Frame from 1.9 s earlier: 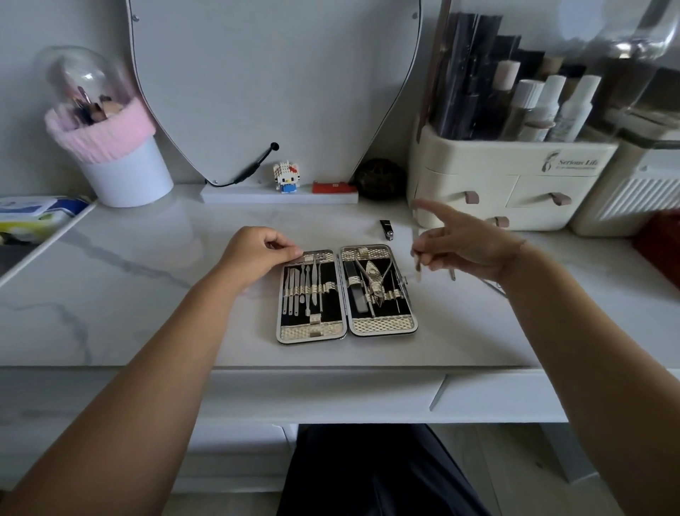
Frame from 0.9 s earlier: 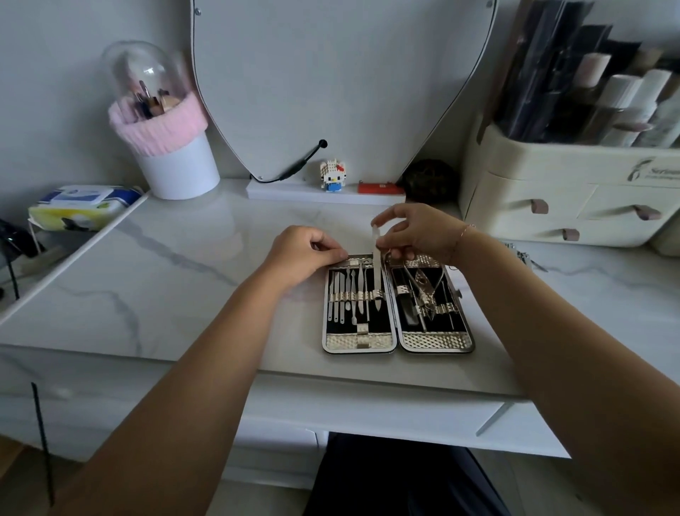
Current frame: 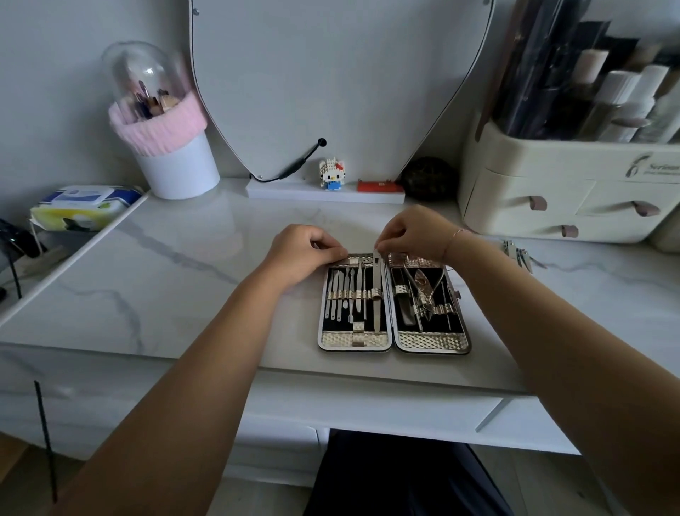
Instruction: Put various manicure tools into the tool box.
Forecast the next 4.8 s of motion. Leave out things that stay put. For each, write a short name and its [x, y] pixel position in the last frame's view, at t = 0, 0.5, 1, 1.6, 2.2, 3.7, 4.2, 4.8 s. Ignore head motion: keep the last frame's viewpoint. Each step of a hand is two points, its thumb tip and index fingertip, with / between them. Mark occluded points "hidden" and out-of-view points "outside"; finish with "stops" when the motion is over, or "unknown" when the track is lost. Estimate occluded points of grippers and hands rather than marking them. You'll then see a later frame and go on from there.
thin metal manicure pick: hidden hidden hidden hidden [556, 303] [446, 282] [444, 289] [445, 299]
right hand: [377, 246]/[375, 249] [368, 244]/[376, 253] [362, 257]/[370, 257] [391, 230]/[397, 230] [522, 284]/[531, 281] [439, 255]/[442, 251] [435, 257]/[442, 258] [435, 264]/[440, 268]

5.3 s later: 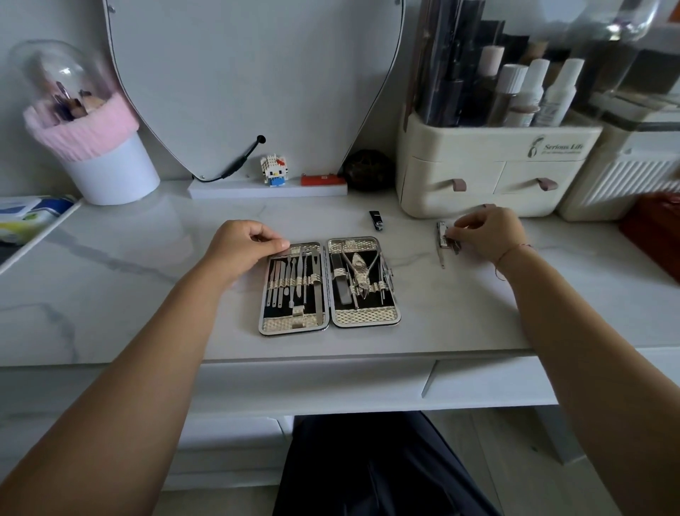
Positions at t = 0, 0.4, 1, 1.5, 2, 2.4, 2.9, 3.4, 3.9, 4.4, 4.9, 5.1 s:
silver nail clipper: [455, 241] [461, 240] [414, 224] [349, 227] [344, 223] [340, 231] [315, 288] [317, 305] [293, 312] [283, 315] [294, 312] [312, 302]
left hand: [289, 244]/[284, 240] [289, 244]/[284, 242] [284, 216]/[288, 219] [346, 227]/[356, 244] [328, 211]/[337, 228] [324, 218]/[331, 238] [279, 249]/[285, 241] [276, 269]/[280, 254] [278, 269]/[283, 261] [279, 278]/[281, 260] [277, 326]/[284, 268] [284, 329]/[287, 266]
right hand: [445, 229]/[453, 227] [449, 233]/[451, 232] [416, 206]/[417, 204] [355, 213]/[357, 208] [357, 221]/[359, 221] [350, 213]/[348, 215] [340, 257]/[345, 277] [347, 275]/[363, 295] [311, 295]/[315, 307] [292, 300]/[295, 302] [310, 297]/[315, 296] [329, 283]/[332, 283]

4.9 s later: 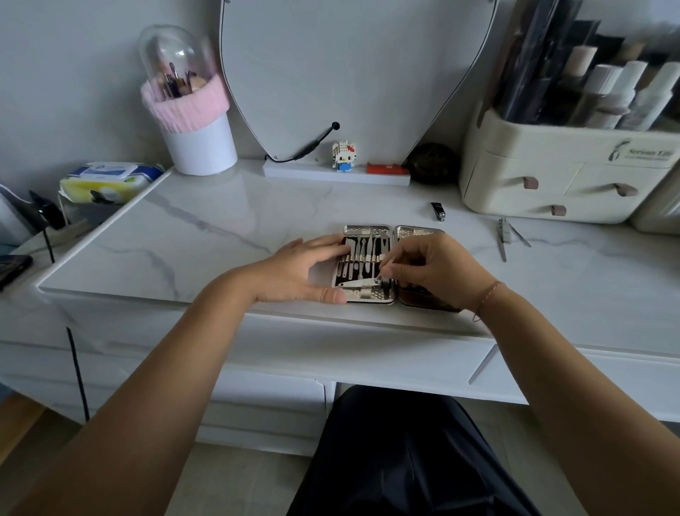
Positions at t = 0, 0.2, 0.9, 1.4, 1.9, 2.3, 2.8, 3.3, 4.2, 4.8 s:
open manicure tool case: [395, 265] [399, 255] [398, 253] [397, 253] [396, 251] [397, 253] [407, 255] stops
silver nail clipper: [361, 283] [377, 277] stops
large silver nail clipper: [505, 231] [505, 231] [505, 231] [505, 231] [505, 231] [505, 231] [505, 224] [501, 225] [407, 222] [386, 249]
left hand: [350, 292]/[353, 244] [354, 296]/[355, 243] [373, 270]/[355, 247] [374, 271]/[356, 246] [374, 266]/[358, 249] [375, 268]/[357, 244] [371, 244]/[352, 215] [375, 246]/[354, 215] [406, 241]/[406, 243] [389, 242]/[389, 243]
right hand: [381, 270]/[384, 270] [397, 260]/[399, 261] [404, 258]/[411, 268] [387, 269]/[389, 268] [380, 281]/[389, 272] [380, 274]/[385, 268] [499, 223]/[508, 231] [502, 222]/[506, 230] [427, 214]/[432, 213] [375, 214]/[377, 220]

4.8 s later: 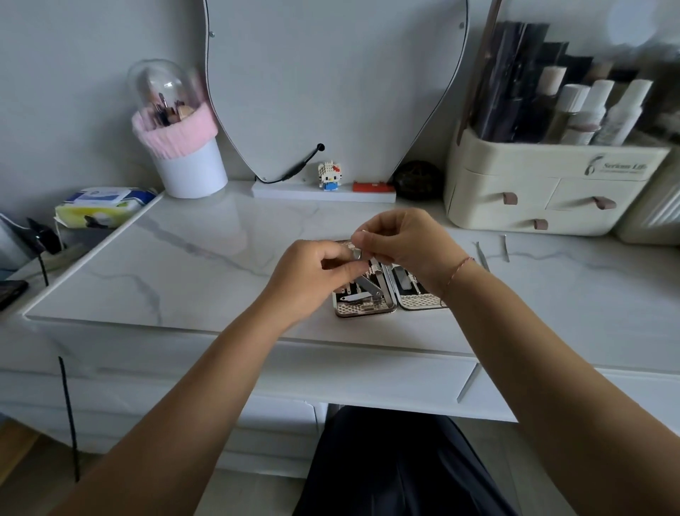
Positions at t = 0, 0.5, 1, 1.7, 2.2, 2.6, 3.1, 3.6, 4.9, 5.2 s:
large silver nail clipper: [361, 271] [354, 247] [354, 252] [331, 305] [340, 305] [345, 302] [350, 304] [350, 304] [354, 304] [358, 304]
left hand: [366, 263]/[366, 264] [356, 246]/[357, 240] [336, 236]/[351, 237] [315, 290]/[322, 286] [323, 293]/[327, 293] [323, 296]/[333, 292] [328, 301]/[339, 299] [328, 300]/[338, 300] [338, 296]/[353, 279] [346, 289]/[359, 289]
right hand: [352, 236]/[354, 241] [368, 257]/[370, 267] [378, 248]/[376, 256] [404, 286]/[399, 278] [408, 284]/[400, 280] [407, 283]/[400, 281] [396, 309]/[392, 290] [396, 307]/[391, 295] stops

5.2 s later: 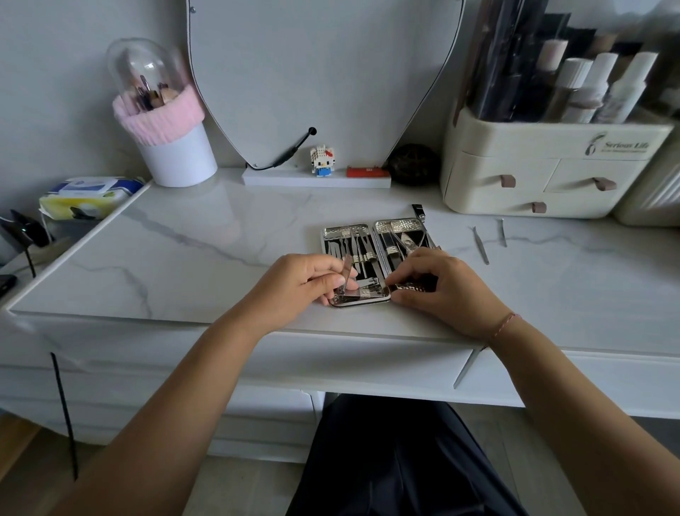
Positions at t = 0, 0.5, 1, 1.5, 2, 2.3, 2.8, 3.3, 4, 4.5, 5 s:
slim metal tweezers: [480, 246] [480, 246] [480, 246] [480, 246] [471, 236] [470, 239] [470, 238] [361, 229] [361, 247] [363, 253] [365, 258]
left hand: [340, 278]/[353, 277] [347, 282]/[357, 272] [349, 296]/[358, 282] [363, 280]/[363, 268] [325, 241]/[336, 250] [325, 241]/[337, 249] [319, 231]/[323, 232] [328, 240]/[323, 221] stops
right hand: [390, 294]/[385, 283] [352, 247]/[368, 269] [376, 276]/[396, 290] [477, 226]/[482, 229] [474, 237]/[476, 239] [479, 239]/[486, 251] [459, 217]/[458, 216] [362, 211]/[359, 205] [359, 224]/[353, 222] [374, 233]/[355, 235] [375, 224]/[366, 219]

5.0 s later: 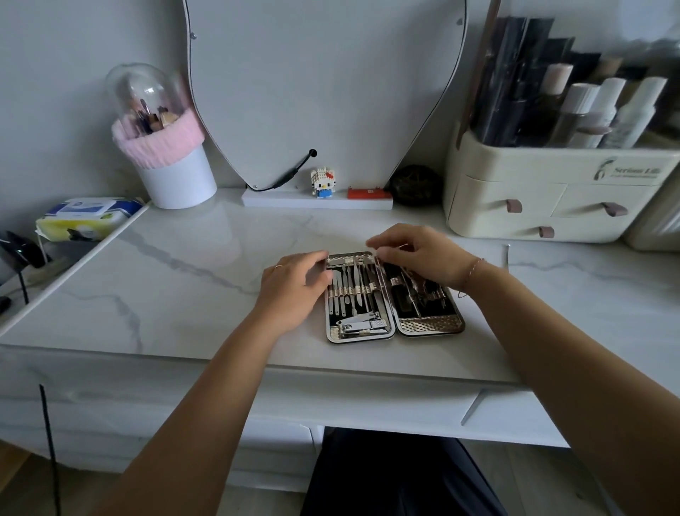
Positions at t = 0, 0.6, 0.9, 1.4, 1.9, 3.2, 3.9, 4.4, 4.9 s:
small thin metal pick: [507, 256] [494, 254] [490, 253] [427, 252] [440, 264] [434, 275] [434, 285] [437, 292] [437, 292]
right hand: [376, 251]/[367, 245] [501, 258]/[508, 259] [501, 256]/[497, 267] [422, 235]/[415, 222] [437, 242]/[435, 235] [443, 268]/[432, 262] [437, 272]/[430, 268] [440, 316]/[433, 269] [439, 296]/[430, 264]

